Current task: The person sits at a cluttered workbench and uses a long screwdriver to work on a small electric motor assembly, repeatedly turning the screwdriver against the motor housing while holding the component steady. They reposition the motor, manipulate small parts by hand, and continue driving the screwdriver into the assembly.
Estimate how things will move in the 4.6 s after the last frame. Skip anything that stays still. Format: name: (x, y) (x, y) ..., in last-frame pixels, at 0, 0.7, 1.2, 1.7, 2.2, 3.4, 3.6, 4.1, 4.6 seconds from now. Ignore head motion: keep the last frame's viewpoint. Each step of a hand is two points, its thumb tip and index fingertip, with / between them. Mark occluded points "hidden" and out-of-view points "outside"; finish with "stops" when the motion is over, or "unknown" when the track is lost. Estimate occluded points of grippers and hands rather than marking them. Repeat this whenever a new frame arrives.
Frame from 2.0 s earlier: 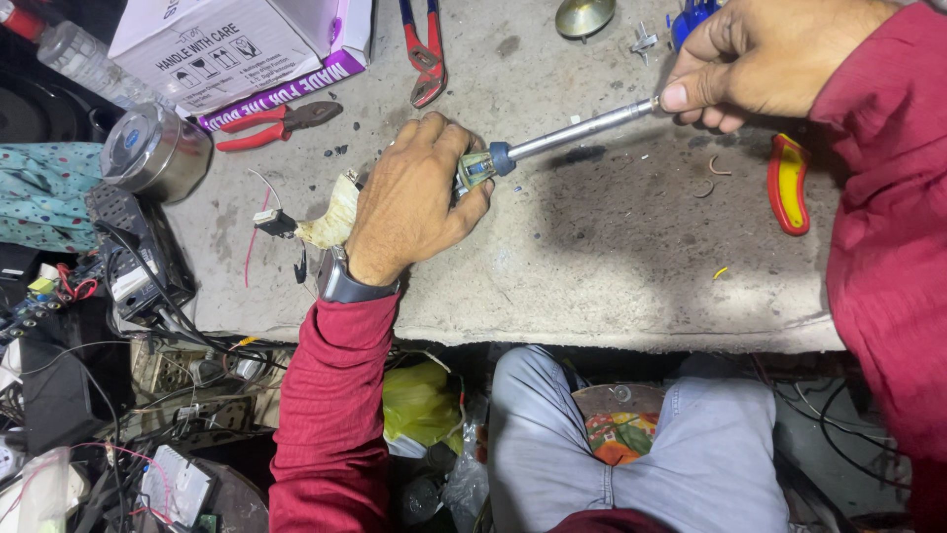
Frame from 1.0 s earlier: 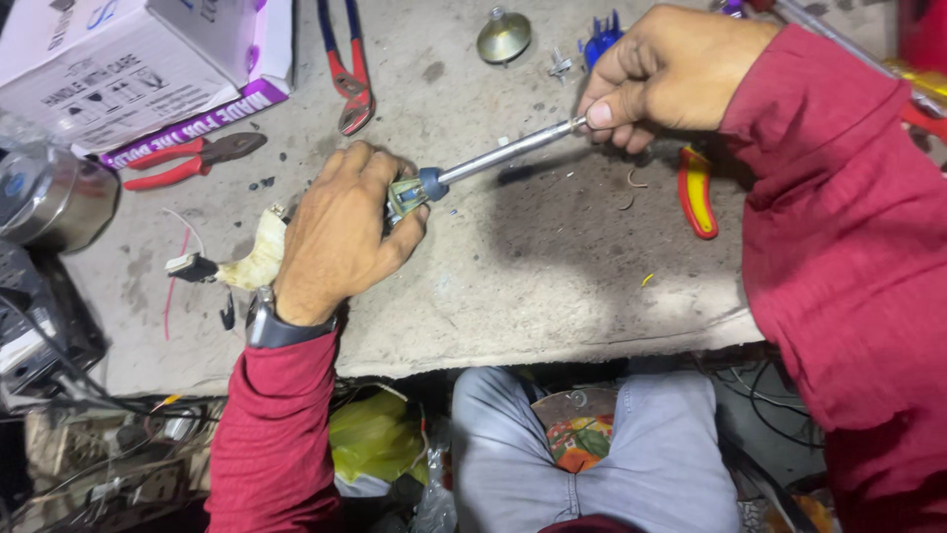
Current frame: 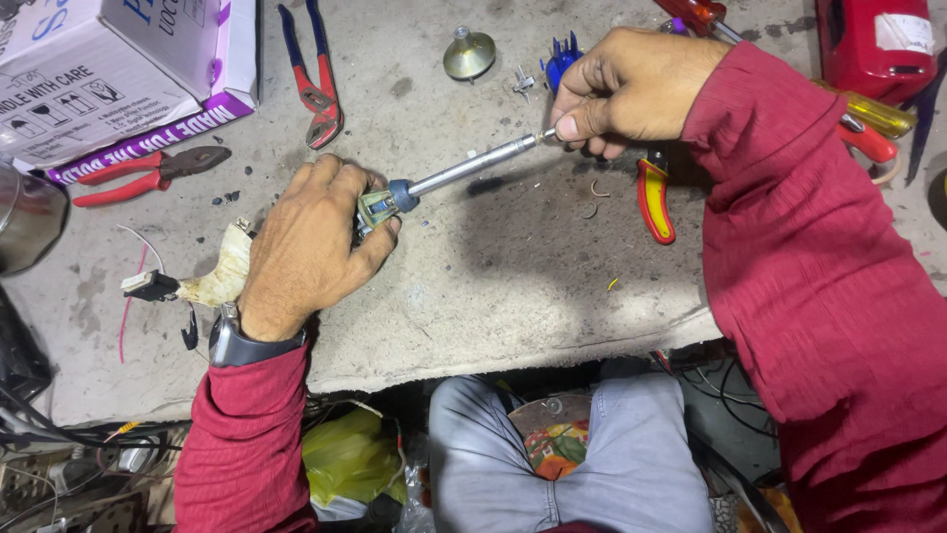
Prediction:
right hand: (560, 133)/(560, 139) (561, 138)/(563, 140) (558, 140)/(563, 143) (557, 141)/(565, 142) (554, 140)/(560, 140) (557, 142)/(560, 141) (561, 144)/(562, 136) (557, 159)/(543, 126) (547, 162)/(538, 134)

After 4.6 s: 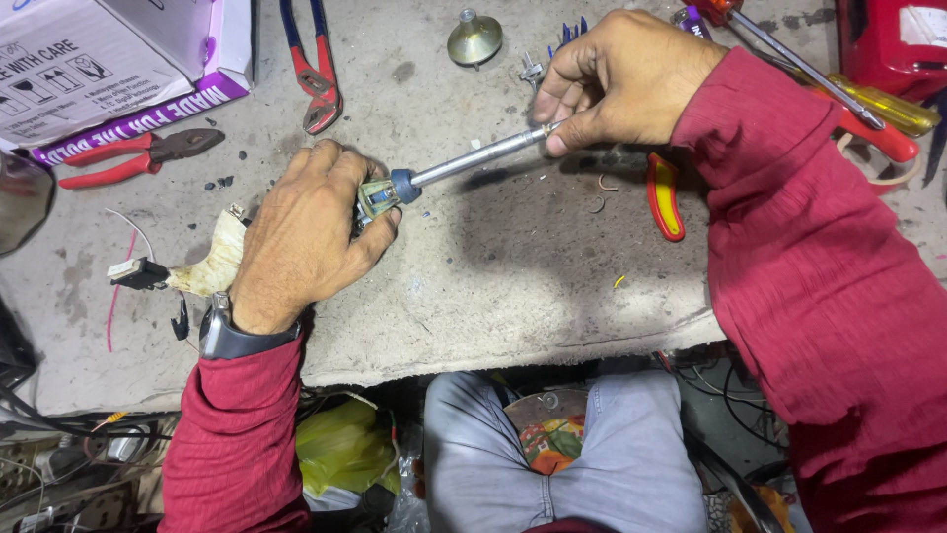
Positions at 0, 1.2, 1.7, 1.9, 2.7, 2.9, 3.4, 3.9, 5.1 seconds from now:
right hand: (553, 154)/(545, 124) (562, 151)/(550, 129) (561, 148)/(550, 122) (559, 151)/(548, 114) (561, 134)/(567, 128) (565, 134)/(569, 127) (565, 135)/(571, 124) (568, 142)/(568, 116) (572, 149)/(562, 120)

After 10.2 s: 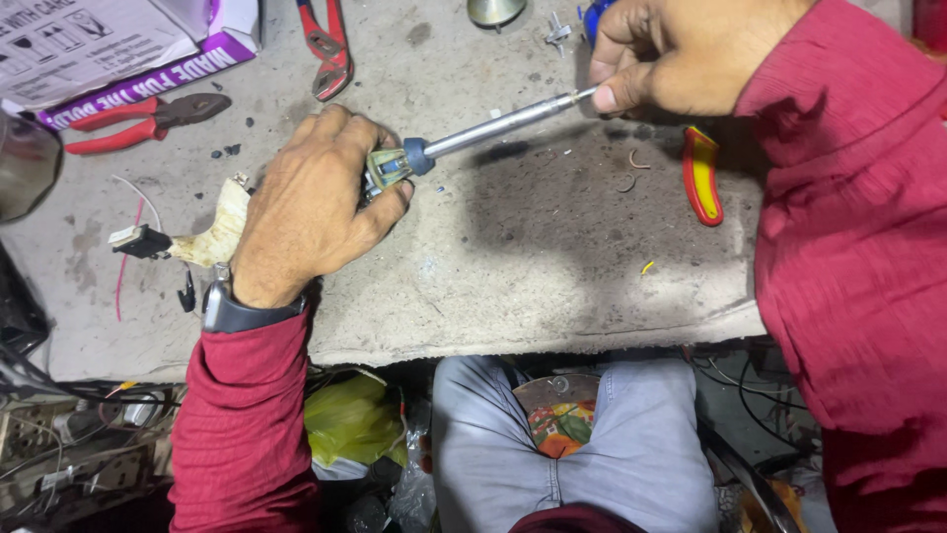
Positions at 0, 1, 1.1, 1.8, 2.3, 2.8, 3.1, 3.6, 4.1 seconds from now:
right hand: (594, 105)/(603, 105) (602, 112)/(614, 102) (607, 114)/(612, 100) (590, 102)/(582, 81) (619, 81)/(618, 79) (609, 68)/(632, 101) (608, 73)/(617, 88) (600, 65)/(617, 93) (609, 87)/(610, 86)

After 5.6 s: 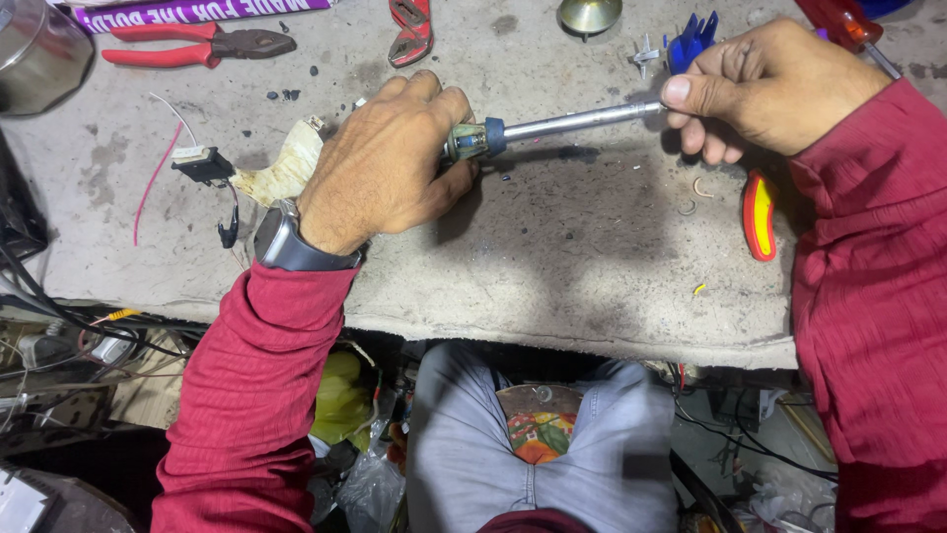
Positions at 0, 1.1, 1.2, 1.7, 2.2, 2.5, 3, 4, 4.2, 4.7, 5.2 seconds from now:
right hand: (670, 96)/(676, 121) (663, 99)/(672, 122) (661, 96)/(671, 124) (658, 103)/(666, 129) (640, 157)/(648, 152) (651, 170)/(657, 137) (653, 167)/(640, 132) (653, 175)/(645, 117) stops

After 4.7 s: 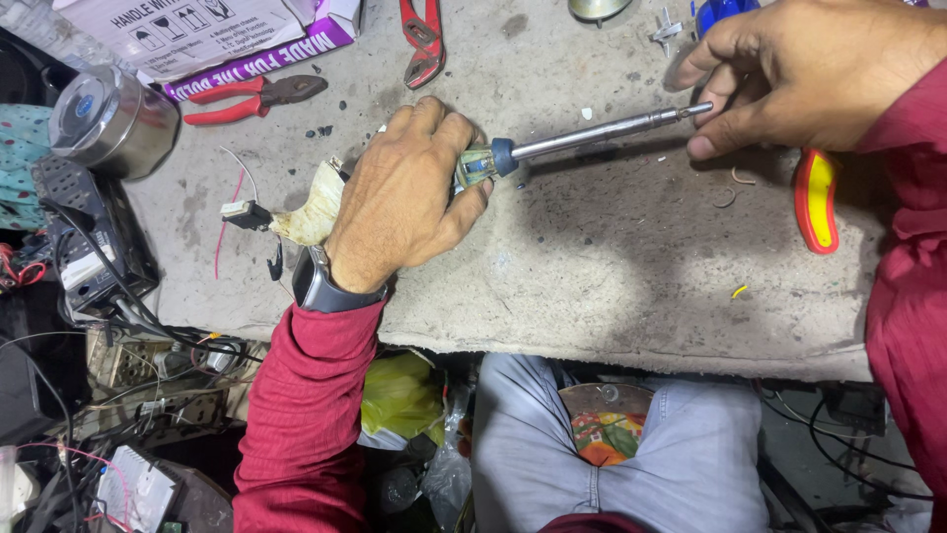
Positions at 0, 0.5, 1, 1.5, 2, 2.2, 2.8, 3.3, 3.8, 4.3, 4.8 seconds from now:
right hand: (701, 153)/(686, 97) (698, 153)/(682, 95) (705, 141)/(699, 73) (706, 127)/(718, 58) (718, 129)/(716, 86) (714, 124)/(718, 115) (682, 119)/(688, 123) (686, 111)/(688, 115) (681, 111)/(687, 120) (664, 142)/(662, 116) (669, 122)/(672, 103)

